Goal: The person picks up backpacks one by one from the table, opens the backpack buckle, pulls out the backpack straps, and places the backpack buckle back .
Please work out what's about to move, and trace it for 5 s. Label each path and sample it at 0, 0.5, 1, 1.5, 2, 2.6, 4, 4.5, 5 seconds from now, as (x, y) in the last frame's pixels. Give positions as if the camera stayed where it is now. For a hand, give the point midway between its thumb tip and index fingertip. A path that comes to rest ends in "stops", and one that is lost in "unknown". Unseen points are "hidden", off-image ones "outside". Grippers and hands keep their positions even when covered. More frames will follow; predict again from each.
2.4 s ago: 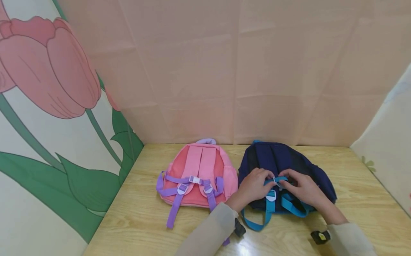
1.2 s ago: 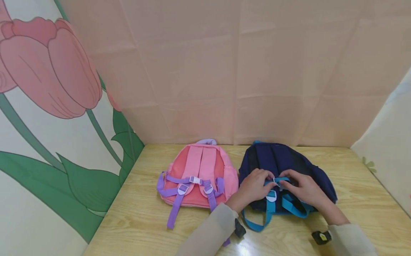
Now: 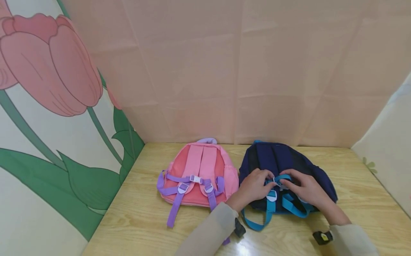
right hand: (289, 178) (289, 178) (290, 178) (287, 180) (289, 179) (287, 179) (296, 177) (300, 181) (289, 182)

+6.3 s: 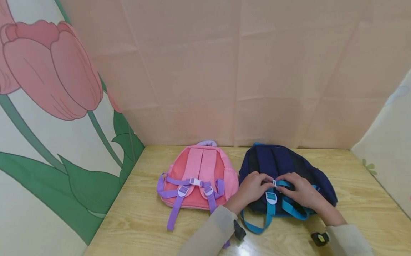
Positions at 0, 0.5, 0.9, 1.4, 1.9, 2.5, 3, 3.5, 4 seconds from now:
white plastic buckle clip: (275, 183) (275, 183) (278, 182) (282, 183) (282, 182) (284, 182) (286, 182) (289, 182) (292, 183)
right hand: (285, 186) (285, 185) (288, 185) (291, 185) (291, 184) (293, 184) (295, 185) (298, 185) (301, 186)

